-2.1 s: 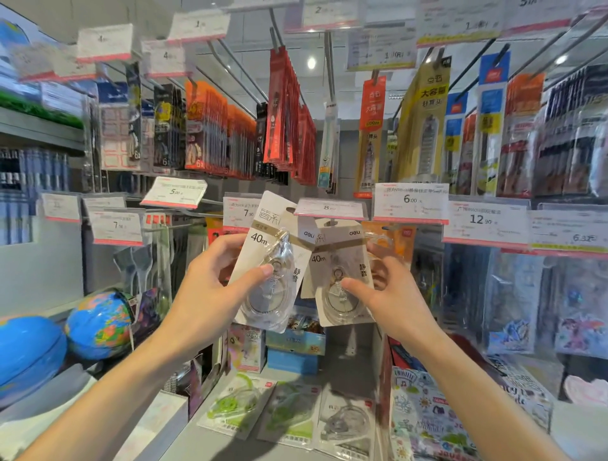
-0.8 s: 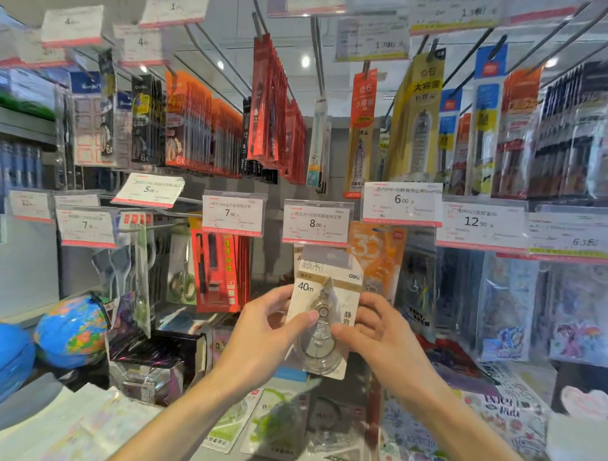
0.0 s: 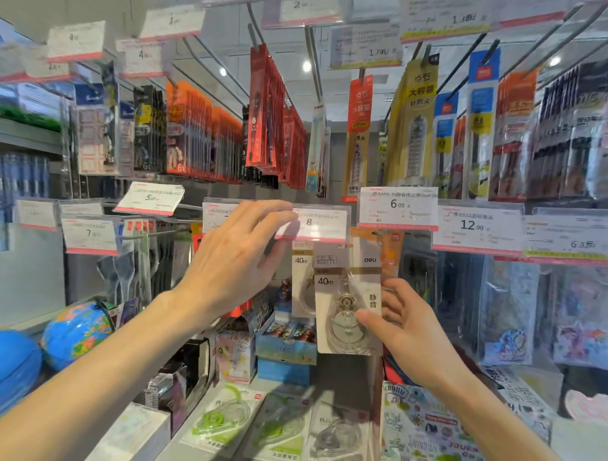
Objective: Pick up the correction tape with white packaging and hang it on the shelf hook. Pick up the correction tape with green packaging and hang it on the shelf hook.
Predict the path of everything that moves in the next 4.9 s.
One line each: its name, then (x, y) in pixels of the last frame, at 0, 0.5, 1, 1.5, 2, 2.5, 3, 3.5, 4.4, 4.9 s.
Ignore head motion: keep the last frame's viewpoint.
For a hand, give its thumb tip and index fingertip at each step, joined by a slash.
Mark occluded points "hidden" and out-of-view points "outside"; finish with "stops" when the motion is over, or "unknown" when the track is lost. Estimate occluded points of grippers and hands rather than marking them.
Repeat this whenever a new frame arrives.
white 40m correction tape pack: (349, 297) (320, 278) (319, 289) (320, 280) (320, 281) (317, 280) (319, 271) stops
left hand: (287, 234)/(290, 214) (281, 225)/(286, 210) (279, 274)/(282, 255) (310, 271)/(295, 242) (308, 275)/(292, 246) (295, 280)/(291, 262) (268, 336)/(265, 326) (207, 355)/(205, 345) (269, 396)/(276, 385) (271, 402)/(283, 396)
right hand: (360, 312)/(365, 287) (329, 287)/(341, 257) (331, 286)/(346, 246) (331, 291)/(346, 246) (328, 284)/(347, 248) (349, 288)/(353, 269) (343, 346)/(341, 339) (271, 362)/(271, 354) (287, 410)/(291, 416) (267, 424)/(292, 426)

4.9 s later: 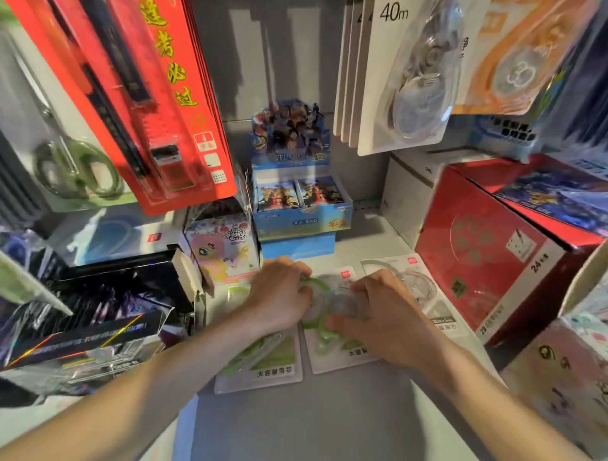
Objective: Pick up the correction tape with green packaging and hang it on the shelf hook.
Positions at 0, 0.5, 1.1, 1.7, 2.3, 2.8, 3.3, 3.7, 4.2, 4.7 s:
green correction tape pack: (260, 349) (260, 349) (260, 349) (260, 349) (260, 349) (260, 349) (295, 341) (297, 334) (297, 319) (287, 322)
green correction tape pack: (333, 321) (336, 327) (337, 332) (336, 332) (334, 339) (342, 309) (368, 301) (375, 304) (372, 306) (366, 310)
left hand: (303, 287)/(310, 273) (297, 299)/(302, 281) (311, 319)/(313, 279) (313, 336)/(298, 287) (320, 332)/(302, 272) (292, 282)/(280, 248) (303, 339)/(306, 289) (309, 342)/(294, 299) (311, 336)/(293, 292) (299, 309)/(280, 284)
right hand: (324, 320)/(349, 306) (323, 328)/(348, 296) (335, 325)/(339, 296) (327, 316)/(353, 312) (336, 374)/(342, 306) (348, 314)/(353, 288) (373, 302)/(378, 277) (375, 304)/(380, 276) (374, 303)/(378, 284) (370, 308)/(376, 286)

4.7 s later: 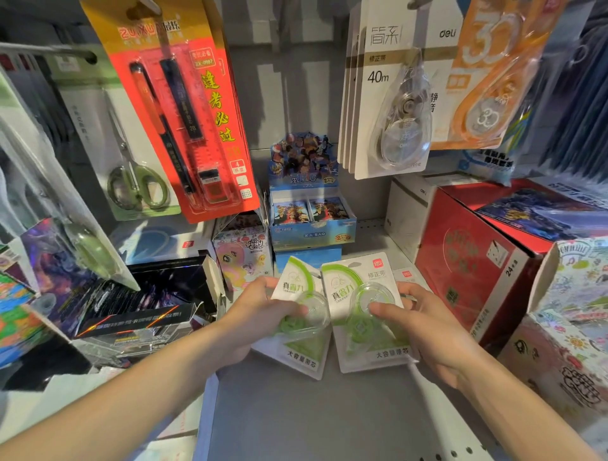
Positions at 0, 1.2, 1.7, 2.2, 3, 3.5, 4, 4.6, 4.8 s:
green correction tape pack: (297, 318) (309, 159) (343, 74) hidden hidden (200, 89) (357, 207) (433, 171) (428, 170)
green correction tape pack: (367, 312) (590, 159) outside (506, 163) (347, 85) (324, 93) (337, 51) outside outside
left hand: (308, 309)/(292, 288) (289, 185)/(231, 117) (292, 133)/outside unknown
right hand: (370, 310)/(376, 292) (475, 196)/(551, 115) (523, 172)/outside (410, 195)/(454, 115) (335, 96)/(369, 91) (338, 106)/(346, 77) (368, 195)/(369, 149) (430, 170)/(449, 98) (421, 174)/(443, 91)

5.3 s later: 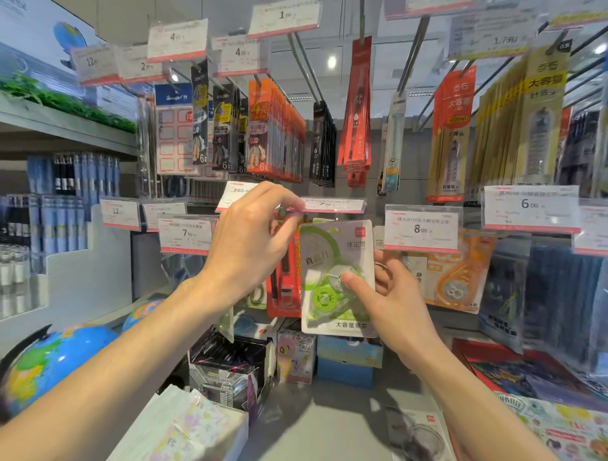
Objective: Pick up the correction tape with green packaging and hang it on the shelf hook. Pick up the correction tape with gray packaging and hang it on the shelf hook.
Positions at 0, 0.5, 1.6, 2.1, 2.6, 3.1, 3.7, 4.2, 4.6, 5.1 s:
green correction tape pack: (338, 278) (338, 270) (335, 268) (333, 263) stops
gray correction tape pack: (418, 435) (418, 435) (418, 435) (418, 435) (418, 435) (407, 430) (407, 424) (383, 403) (363, 377) (380, 321)
7.90 price tag holder: (332, 204) (330, 209) (330, 220) stops
left hand: (293, 213)/(298, 207) (294, 221)/(298, 213) (327, 264)/(310, 233) (311, 325)/(311, 309) (360, 399)/(363, 392) (394, 417)/(402, 401) (390, 407)/(387, 390) (366, 371)/(370, 367) (341, 346)/(339, 351) (321, 284)/(321, 277)
right hand: (345, 274)/(359, 255) (343, 264)/(355, 254) (350, 265)/(368, 242) (388, 312)/(388, 305) (404, 424)/(398, 414) (394, 440)/(421, 429) (400, 438)/(428, 403) (391, 406)/(411, 391) (372, 387)/(389, 366) (384, 329)/(398, 303)

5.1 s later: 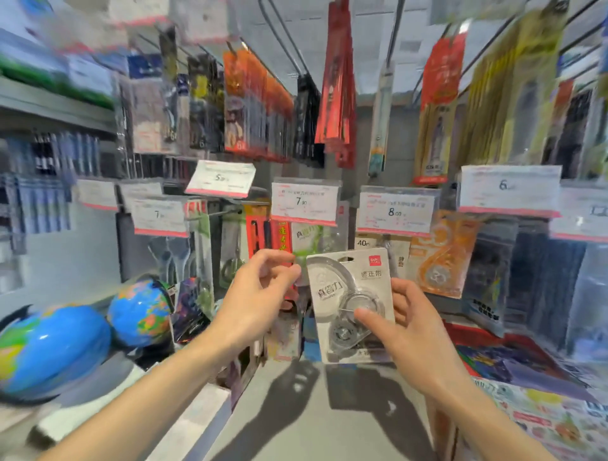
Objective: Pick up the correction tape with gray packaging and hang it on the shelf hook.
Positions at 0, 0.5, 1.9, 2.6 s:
gray correction tape pack: (351, 305) (353, 299) (314, 254) (316, 248)
left hand: (295, 267)/(296, 260) (274, 217)/(280, 225) (289, 255)/(279, 221) (316, 246)/(292, 214)
right hand: (357, 312)/(373, 287) (355, 305)/(374, 280) (324, 247)/(337, 256) (330, 248)/(349, 218)

